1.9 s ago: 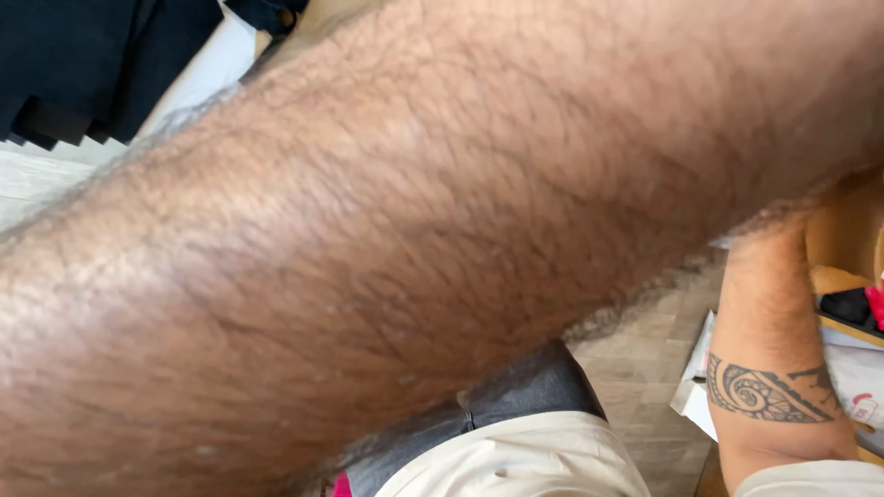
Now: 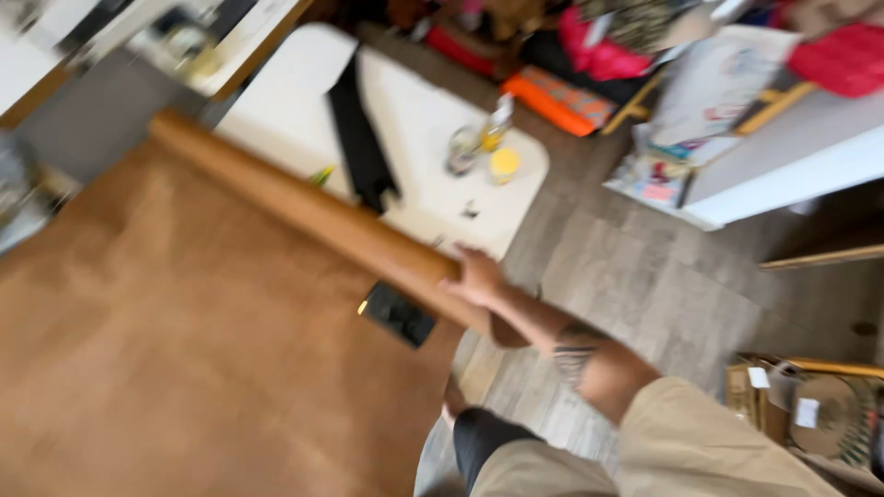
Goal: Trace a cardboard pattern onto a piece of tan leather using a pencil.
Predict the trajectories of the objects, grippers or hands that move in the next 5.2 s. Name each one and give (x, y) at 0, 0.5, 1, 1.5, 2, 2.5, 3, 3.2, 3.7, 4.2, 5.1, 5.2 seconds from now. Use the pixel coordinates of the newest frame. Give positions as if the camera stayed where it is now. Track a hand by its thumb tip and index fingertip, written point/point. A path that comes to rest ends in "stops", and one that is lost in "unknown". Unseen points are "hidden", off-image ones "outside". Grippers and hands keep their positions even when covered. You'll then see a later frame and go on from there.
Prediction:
tan leather hide: (235, 331) (269, 300) (204, 326) (250, 333) (253, 286) (267, 243) (282, 245) (285, 243) (257, 284) (261, 280) (243, 290) (243, 290)
black smartphone: (399, 315) (399, 315) (399, 315) (397, 295) (353, 271) stops
right hand: (442, 286)/(457, 244) (400, 321)/(410, 287) (428, 282)/(431, 255) (417, 326)/(420, 280) (455, 250)/(458, 224) (476, 242)/(468, 220) (479, 278)/(464, 257) (490, 286)/(478, 276) (475, 273)/(460, 259) (449, 252)/(431, 237) (432, 246)/(413, 226) (432, 250)/(412, 228)

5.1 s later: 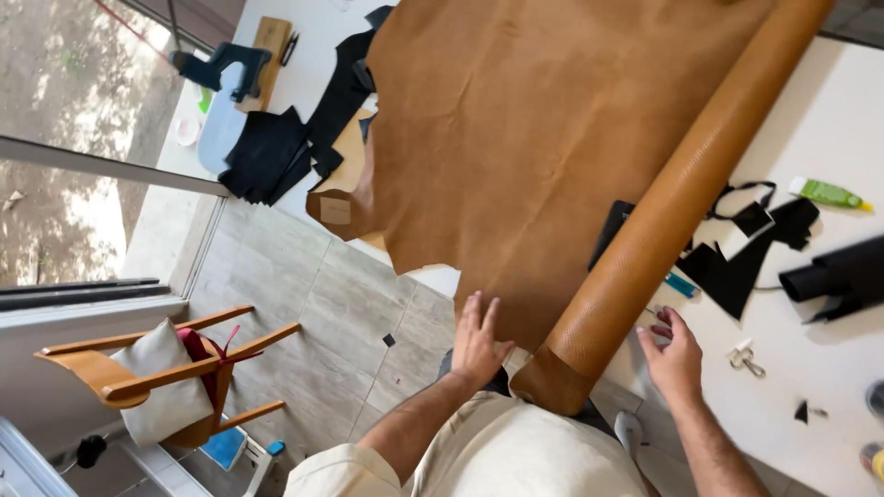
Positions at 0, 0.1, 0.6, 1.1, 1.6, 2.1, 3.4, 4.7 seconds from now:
tan leather hide: (566, 152) (566, 152) (570, 154) (560, 158) (549, 171) (560, 188) (552, 212) (548, 227)
left hand: (513, 345)/(497, 300) (492, 342)/(473, 300) (474, 366)/(463, 317) (439, 349)/(429, 310) (424, 358)/(420, 334) (445, 375)/(450, 354) (406, 414)/(407, 399) (341, 268)/(332, 236)
right hand: (641, 333)/(666, 311) (635, 334)/(662, 309) (573, 335)/(596, 298) (578, 330)/(604, 303) (584, 333)/(614, 313) (640, 373)/(680, 348) (588, 349)/(624, 330) (689, 416)/(704, 395)

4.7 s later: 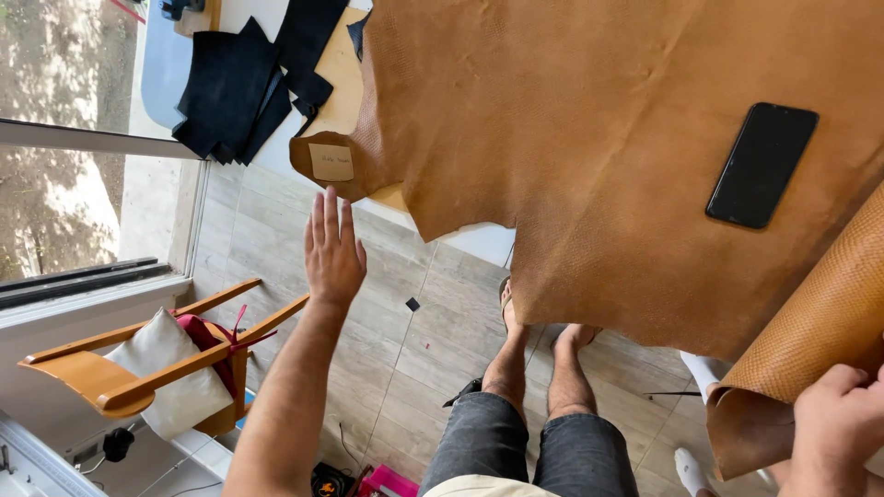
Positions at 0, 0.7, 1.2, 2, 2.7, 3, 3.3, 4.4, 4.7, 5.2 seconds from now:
tan leather hide: (635, 152) (628, 143) (626, 149) (637, 136) (626, 59) (596, 59) (538, 14) hidden hidden hidden
left hand: (358, 239)/(340, 199) (334, 223)/(326, 178) (341, 219)/(329, 176) (336, 215)/(310, 170) (346, 177)/(290, 178) (342, 172)/(319, 165) (392, 187)/(380, 169) (367, 270)/(374, 248) (370, 272)/(378, 251) (373, 272)/(380, 252)
right hand: (853, 376)/(877, 349) (813, 346)/(855, 343) (826, 359)/(861, 363) (813, 337)/(865, 330) (778, 325)/(824, 337) (575, 283)/(596, 272) (377, 195)/(409, 154) unknown

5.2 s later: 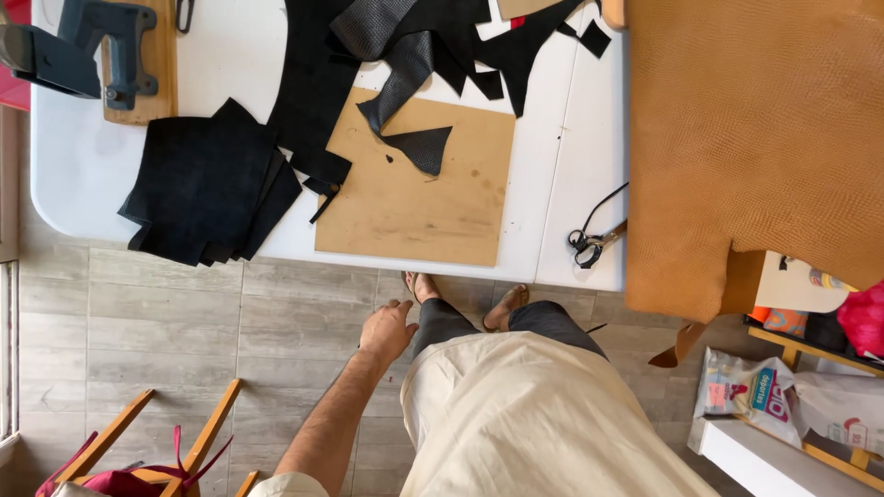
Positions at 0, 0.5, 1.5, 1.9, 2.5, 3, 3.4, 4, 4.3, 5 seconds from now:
tan leather hide: hidden (727, 141) (566, 81) (611, 78) (701, 73) (724, 93) (771, 82) (734, 87) (766, 76) (730, 47)
black smartphone: (683, 164) (683, 164) (683, 164) (683, 164) (683, 164) (680, 173) (649, 163) (813, 235) (851, 220) outside
small cardboard pattern: hidden hidden (373, 244) hidden hidden hidden hidden hidden hidden (597, 243)
left hand: (416, 328)/(410, 305) (416, 323)/(411, 297) (346, 247)/(322, 229) unknown

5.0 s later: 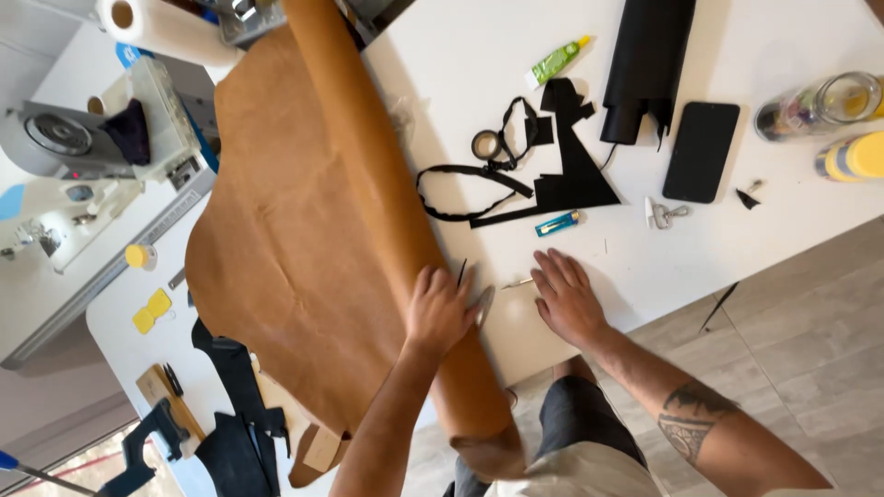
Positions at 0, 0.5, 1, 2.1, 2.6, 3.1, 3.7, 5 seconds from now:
tan leather hide: (331, 248) (312, 259) (305, 273) (270, 328) (239, 370) (183, 387) (291, 321) (350, 273)
left hand: (476, 304)/(462, 271) (422, 308)/(358, 290) (348, 337)/(331, 320) (264, 411)/(248, 403) (228, 438)/(208, 430) (195, 475)/(171, 470) (358, 376)/(333, 363) (395, 436)/(359, 436)
right hand: (539, 297)/(534, 267) (541, 299)/(538, 271) (540, 299)/(539, 272) (545, 262)/(543, 235) (418, 311)/(413, 289) (234, 360)/(257, 323) (359, 274)/(357, 270) (439, 321)/(433, 271)

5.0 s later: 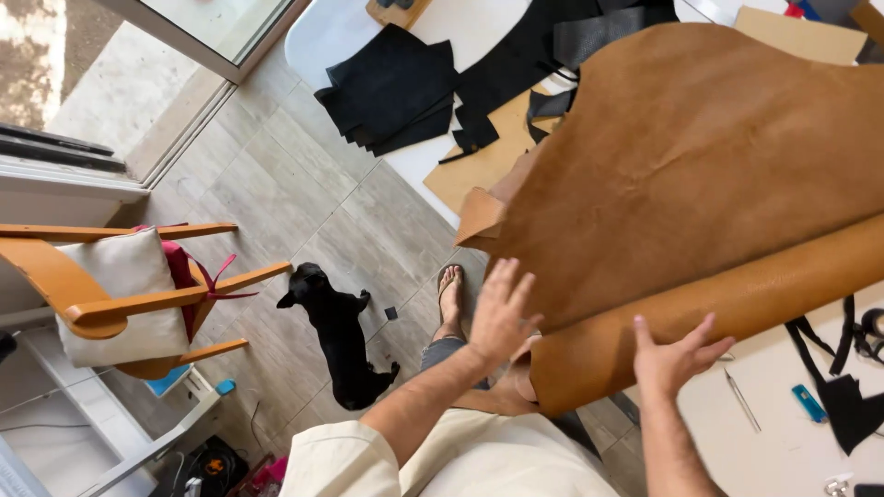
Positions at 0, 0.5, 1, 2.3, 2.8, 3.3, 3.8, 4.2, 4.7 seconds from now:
tan leather hide: (691, 214) (653, 211) (653, 210) (692, 165) stops
small cardboard pattern: hidden hidden hidden (652, 316) (658, 331) (649, 318) (637, 319) (632, 326) (627, 303)
bunch of black leather scraps: (552, 55) (552, 55) (552, 55) (590, 40) outside outside outside outside (537, 11)
left hand: (540, 319)/(534, 277) (507, 213)/(489, 177) (530, 198)/(533, 166) (563, 57)/outside outside outside outside outside (533, 69)/(538, 64)
right hand: (639, 322)/(719, 320) (642, 330)/(717, 342) (634, 322)/(707, 340) (641, 315)/(674, 327) (648, 333)/(675, 347) (638, 323)/(655, 333) (624, 323)/(639, 332) (621, 327)/(632, 342) (620, 300)/(636, 309)

